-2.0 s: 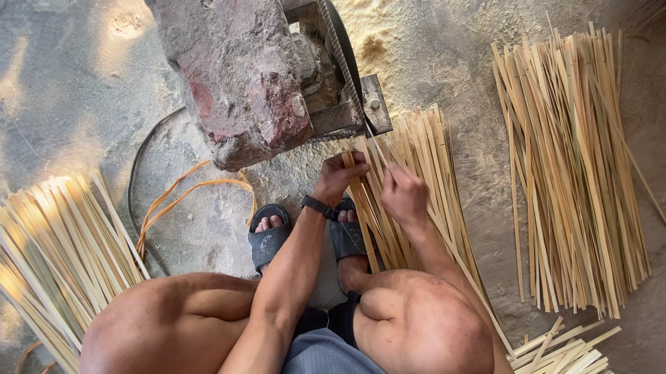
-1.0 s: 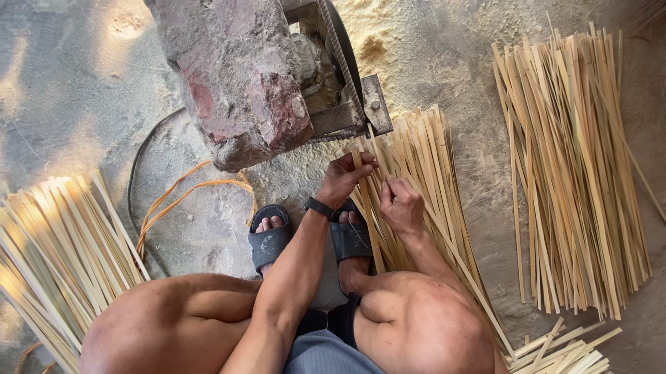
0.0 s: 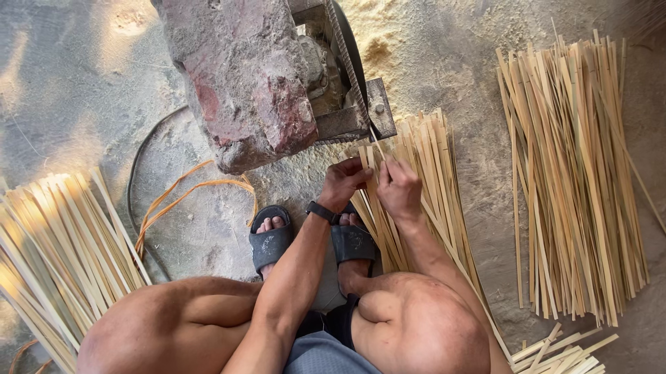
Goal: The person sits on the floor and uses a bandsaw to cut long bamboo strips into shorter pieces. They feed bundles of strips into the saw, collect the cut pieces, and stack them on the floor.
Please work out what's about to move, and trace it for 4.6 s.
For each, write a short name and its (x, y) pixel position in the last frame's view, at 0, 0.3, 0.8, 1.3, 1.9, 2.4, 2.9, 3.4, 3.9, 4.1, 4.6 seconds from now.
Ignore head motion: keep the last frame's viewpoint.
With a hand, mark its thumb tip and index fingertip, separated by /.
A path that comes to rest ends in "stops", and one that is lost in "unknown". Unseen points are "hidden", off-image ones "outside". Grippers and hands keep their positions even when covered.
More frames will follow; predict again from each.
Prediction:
large bundle of bamboo strips: (435, 216) (435, 216) (435, 216) (435, 216) (435, 216) (435, 216) (426, 250) (426, 265) (449, 277) (447, 272) (442, 263)
few bamboo strips: (379, 213) (378, 213) (378, 213) (389, 204) (387, 231) hidden hidden hidden hidden hidden hidden
left hand: (370, 171)/(370, 163) (366, 166)/(365, 160) (373, 175)/(375, 165) (377, 166)/(383, 162) (371, 170)/(370, 167) (468, 168)/(466, 156) (464, 291)/(477, 242) (447, 307)/(449, 261) (458, 331)/(465, 288) (462, 330)/(452, 290) (452, 321)/(468, 281)
right hand: (385, 165)/(386, 156) (385, 163)/(385, 159) (382, 163)/(383, 156) (390, 205)/(394, 194) (390, 176)/(388, 177) (432, 263)/(438, 260) (454, 306)/(431, 290) (458, 324)/(439, 292) (462, 347)/(453, 318) (461, 340)/(450, 311) (463, 335)/(450, 304)

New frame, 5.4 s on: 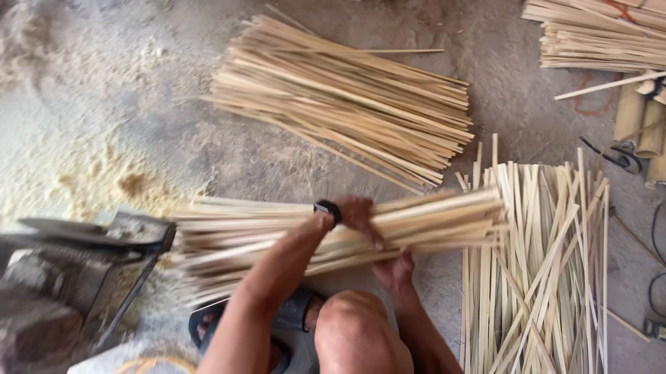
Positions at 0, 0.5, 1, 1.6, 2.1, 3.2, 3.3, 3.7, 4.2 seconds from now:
large bundle of bamboo strips: (338, 235) (280, 256) (58, 339) (247, 334) (240, 267) (275, 305) (267, 299) (250, 317) (267, 373)

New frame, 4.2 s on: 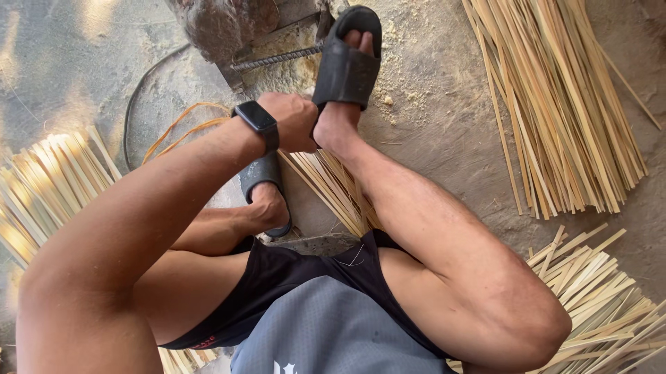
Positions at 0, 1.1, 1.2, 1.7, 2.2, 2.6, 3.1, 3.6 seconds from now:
small bundle of bamboo strips: hidden (438, 155) (448, 159) (397, 147) (402, 155) (382, 164) (481, 157) (422, 154)
left hand: (312, 149)/(298, 127) (297, 141)/(290, 127) (309, 128)/(300, 120) (343, 140)/(335, 132) (312, 155)/(300, 140) (310, 156)/(301, 144) (312, 125)/(302, 122) (437, 133)/(406, 88)
right hand: (322, 89)/(340, 73) (340, 91)/(344, 76) (349, 89)/(353, 76) (340, 132)/(342, 133) (302, 154)/(303, 158) (309, 132)/(308, 135) (366, 87)/(362, 85) (434, 176)/(436, 174)

